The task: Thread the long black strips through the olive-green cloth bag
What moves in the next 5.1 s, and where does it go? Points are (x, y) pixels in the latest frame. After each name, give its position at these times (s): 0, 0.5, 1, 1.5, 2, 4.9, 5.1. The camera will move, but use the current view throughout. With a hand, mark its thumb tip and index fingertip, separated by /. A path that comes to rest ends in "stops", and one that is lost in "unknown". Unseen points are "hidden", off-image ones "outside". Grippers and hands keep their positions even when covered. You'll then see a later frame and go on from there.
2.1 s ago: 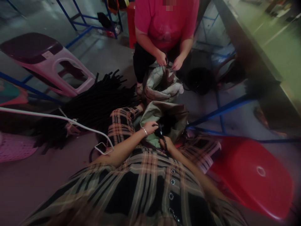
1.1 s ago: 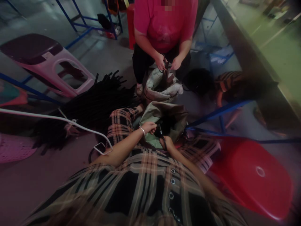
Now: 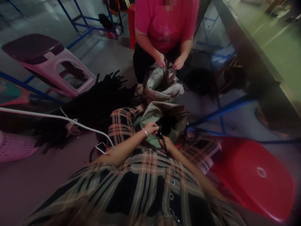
long black strip: hidden hidden hidden hidden hidden (88, 112) (80, 108)
left hand: (160, 128)/(158, 128) (160, 129)/(158, 128) (160, 129)/(157, 129) (159, 129)/(157, 129) (159, 129)/(157, 128) (106, 105)/(106, 103) (101, 95)/(102, 93)

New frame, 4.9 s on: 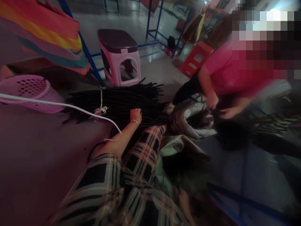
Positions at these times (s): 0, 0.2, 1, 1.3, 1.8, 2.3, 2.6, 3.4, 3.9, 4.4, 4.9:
black-handled scissors: hidden hidden (195, 188) (190, 188) (187, 188) (187, 188) (188, 188) (189, 189) (187, 186) (183, 184) (188, 185)
long black strip: (123, 111) (124, 110) (151, 158) (140, 157) (140, 157) (140, 157) (139, 156) (145, 157) (146, 148) stops
left hand: (141, 113)/(142, 111) (148, 108)/(148, 106) (191, 176)/(188, 171) (186, 176)/(185, 171) (183, 177)/(184, 173) (183, 178)/(183, 174) (183, 177)/(183, 173) (185, 172)/(182, 177) (178, 165)/(177, 165) (177, 164)/(174, 163) (176, 164)/(174, 163)
right hand: (173, 186)/(174, 193) (174, 185)/(175, 192) (185, 191)/(182, 184) (182, 194)/(179, 187) (181, 193)/(179, 192) (181, 193)/(179, 192) (182, 193)/(180, 196) (183, 191)/(181, 194) (180, 192)/(177, 193) (177, 192)/(175, 193) (179, 189)/(178, 191)

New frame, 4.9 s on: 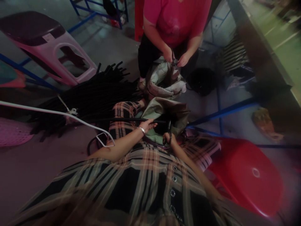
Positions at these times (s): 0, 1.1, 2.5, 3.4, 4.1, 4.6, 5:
black-handled scissors: (169, 129) (166, 130) hidden (164, 131) stops

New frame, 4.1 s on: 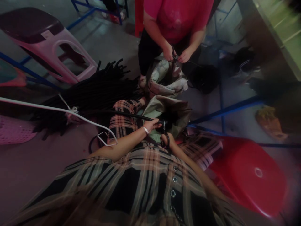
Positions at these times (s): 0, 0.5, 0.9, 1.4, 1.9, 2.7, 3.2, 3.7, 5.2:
left hand: (159, 120)/(158, 120) (160, 119)/(158, 120) (158, 119)/(155, 119) (158, 118)/(155, 118) (157, 117)/(155, 117) (162, 120)/(160, 119) (162, 120)/(160, 120) (161, 121)/(160, 120) (155, 115)/(153, 116)

